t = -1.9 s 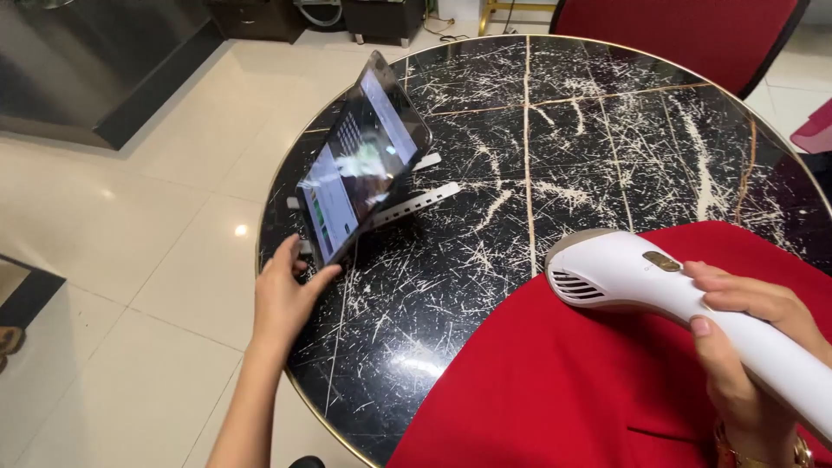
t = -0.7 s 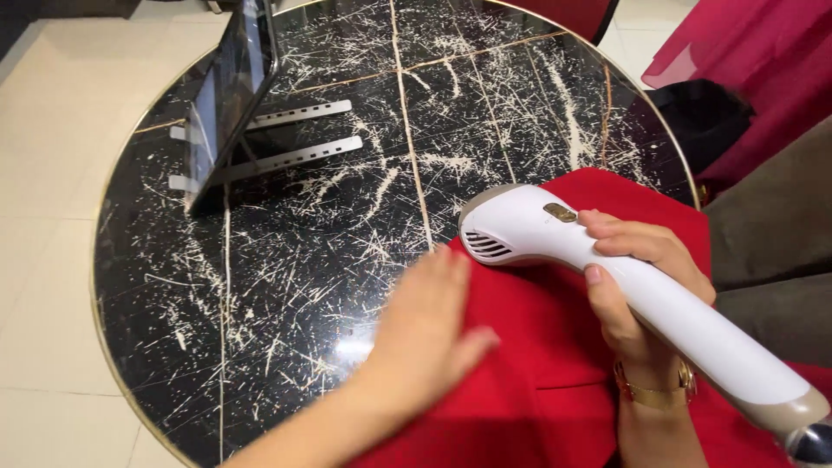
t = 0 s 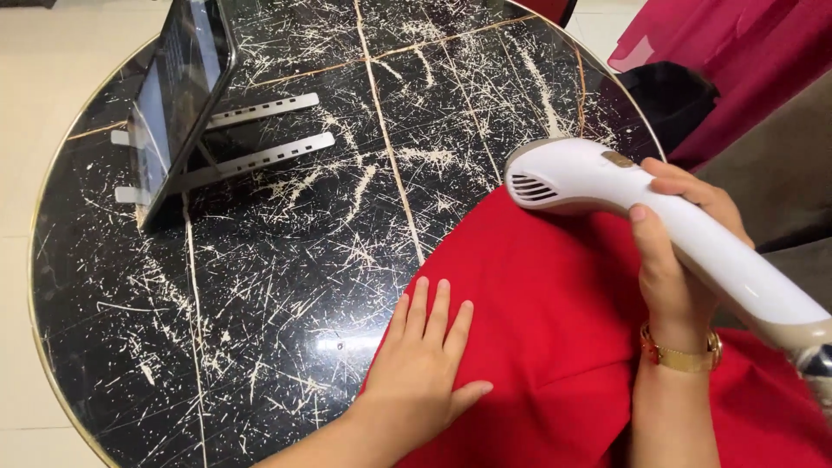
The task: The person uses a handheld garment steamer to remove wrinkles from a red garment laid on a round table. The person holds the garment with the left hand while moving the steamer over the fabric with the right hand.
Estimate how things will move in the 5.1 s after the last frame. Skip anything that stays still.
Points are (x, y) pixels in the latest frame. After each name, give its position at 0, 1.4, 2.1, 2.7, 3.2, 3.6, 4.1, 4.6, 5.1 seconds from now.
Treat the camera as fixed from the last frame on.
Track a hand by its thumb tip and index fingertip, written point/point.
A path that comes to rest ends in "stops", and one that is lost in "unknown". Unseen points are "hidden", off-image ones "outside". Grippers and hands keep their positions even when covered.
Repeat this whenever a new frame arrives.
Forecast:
white handheld garment steamer: (663, 214) (630, 242) (664, 208) (702, 199) (750, 209) (629, 296) (647, 286) (647, 277) (641, 265)
right hand: (638, 200)/(655, 189) (595, 227)/(608, 208) (636, 193)/(652, 173) (676, 184)/(697, 166) (743, 206)/(776, 189) (582, 291)/(583, 264) (597, 281)/(603, 256) (599, 274)/(605, 246) (589, 261)/(600, 234)

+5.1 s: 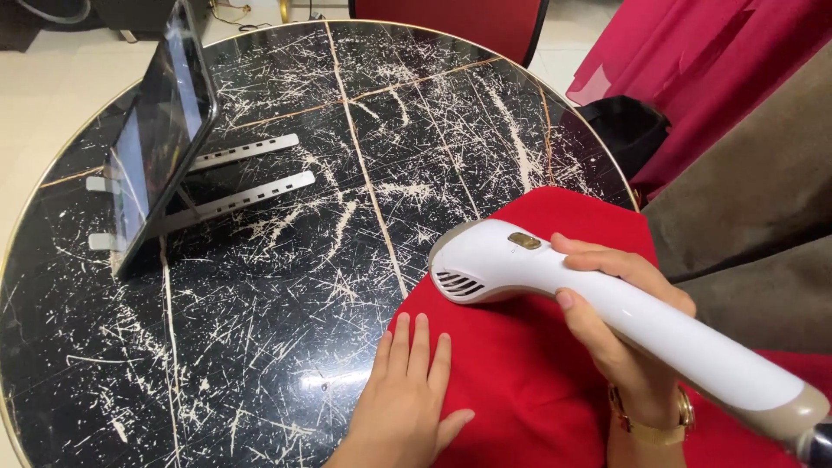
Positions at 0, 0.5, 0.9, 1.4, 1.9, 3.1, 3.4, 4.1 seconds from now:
white handheld garment steamer: (605, 292) (620, 282) (620, 274) (633, 264) (637, 251) (654, 233) (627, 275) (597, 280)
right hand: (557, 291)/(566, 265) (579, 274)/(588, 253) (584, 263)/(593, 245) (601, 251)/(611, 231) (610, 237)/(622, 220) (631, 220)/(649, 197) (602, 270)/(614, 251) (562, 273)/(571, 253)

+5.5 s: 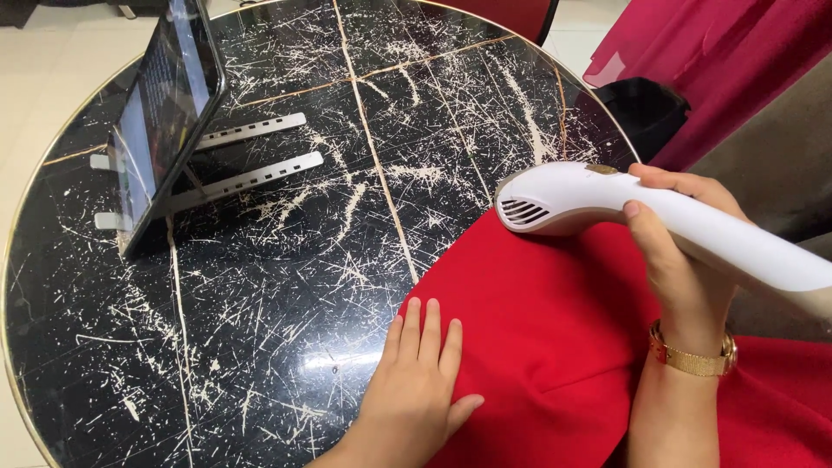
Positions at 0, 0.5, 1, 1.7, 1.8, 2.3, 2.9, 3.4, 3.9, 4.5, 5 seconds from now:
white handheld garment steamer: (657, 211) (672, 223) (609, 291) (644, 239) (648, 236) (658, 221) (670, 249) (604, 294) (597, 299) (608, 290) (630, 259)
right hand: (632, 200)/(645, 179) (646, 210)/(664, 187) (571, 292)/(578, 266) (615, 229)/(629, 211) (617, 222)/(635, 207) (634, 207)/(648, 186) (657, 250)/(685, 234) (569, 293)/(575, 271) (557, 300)/(569, 276) (568, 287)/(578, 265) (596, 252)/(609, 232)

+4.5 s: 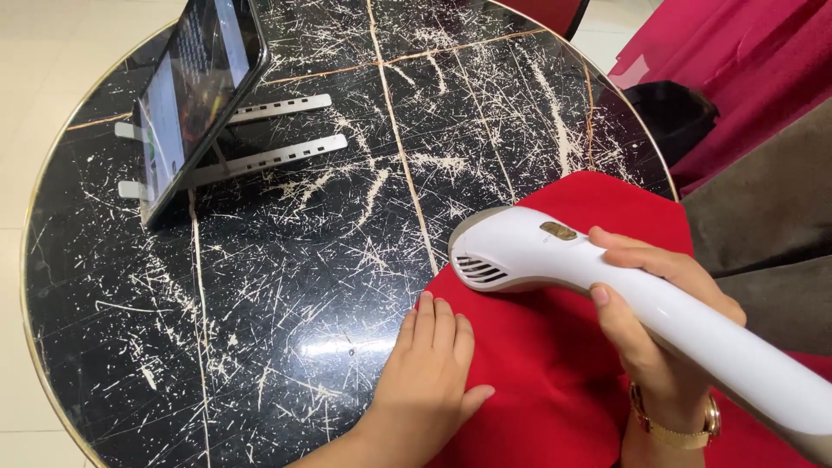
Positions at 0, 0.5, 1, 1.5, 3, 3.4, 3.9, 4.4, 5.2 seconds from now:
white handheld garment steamer: (634, 289) (657, 259) (673, 238) (683, 222) (660, 288) (638, 308) (663, 268) (679, 245) (700, 220)
right hand: (594, 283)/(605, 262) (623, 250)/(637, 231) (646, 226)/(666, 211) (659, 214)/(679, 191) (626, 291)/(636, 262) (604, 313)/(610, 285) (624, 260)/(637, 240) (646, 233)/(660, 215) (673, 208)/(694, 192)

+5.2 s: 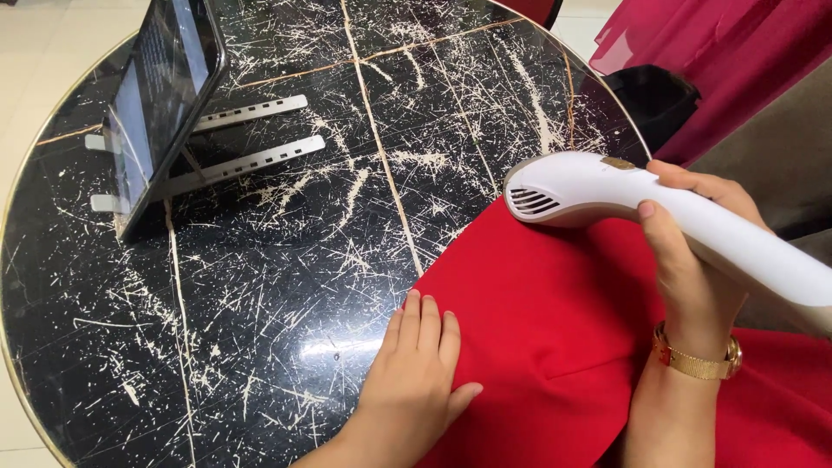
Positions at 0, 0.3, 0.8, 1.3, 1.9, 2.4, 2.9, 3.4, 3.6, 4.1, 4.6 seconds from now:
white handheld garment steamer: (673, 208) (677, 202) (694, 202) (632, 285) (623, 311) (651, 293) (689, 279) (709, 257) (714, 259) (710, 272) (695, 307)
left hand: (479, 390)/(448, 314) (479, 391)/(449, 315) (483, 393)/(449, 313) (482, 394)/(450, 313) (477, 395)/(438, 315) (476, 394)/(436, 316) (475, 393)/(436, 314) (475, 392)/(437, 315) (475, 393)/(436, 313) (494, 419)/(482, 319) (488, 418)/(485, 386)
right hand: (647, 197)/(667, 180) (650, 192)/(670, 171) (677, 194)/(702, 177) (604, 289)/(609, 264) (599, 329)/(602, 295) (652, 311)/(654, 282) (709, 301)/(712, 273) (709, 263)/(721, 250) (718, 272)/(730, 255) (712, 287)/(720, 268) (703, 332)/(699, 301)

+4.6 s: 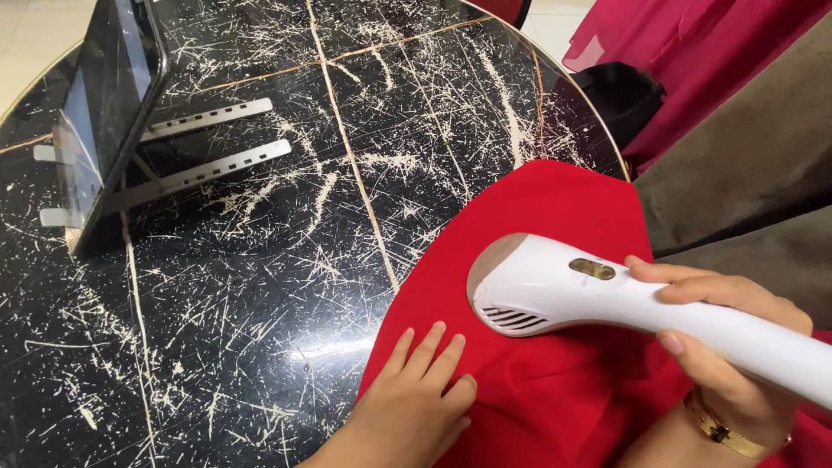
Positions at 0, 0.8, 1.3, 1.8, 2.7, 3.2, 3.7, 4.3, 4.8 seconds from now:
white handheld garment steamer: (657, 306) (639, 314) (625, 307) (611, 305) (594, 301) (601, 307) (607, 295) (628, 292) (632, 281)
left hand: (464, 423)/(459, 391) (465, 428)/(466, 367) (463, 428)/(466, 367) (464, 428)/(465, 366) (464, 429)/(467, 365) (464, 427)/(467, 366) (464, 424)/(465, 365) (465, 398)/(441, 313) (463, 397)/(442, 312)
right hand: (664, 330)/(659, 299) (628, 340)/(625, 301) (609, 327)/(607, 294) (592, 324)/(592, 289) (557, 313)/(559, 280) (566, 321)/(570, 286) (566, 303)/(575, 270) (589, 296)/(600, 266) (596, 282)/(605, 255)

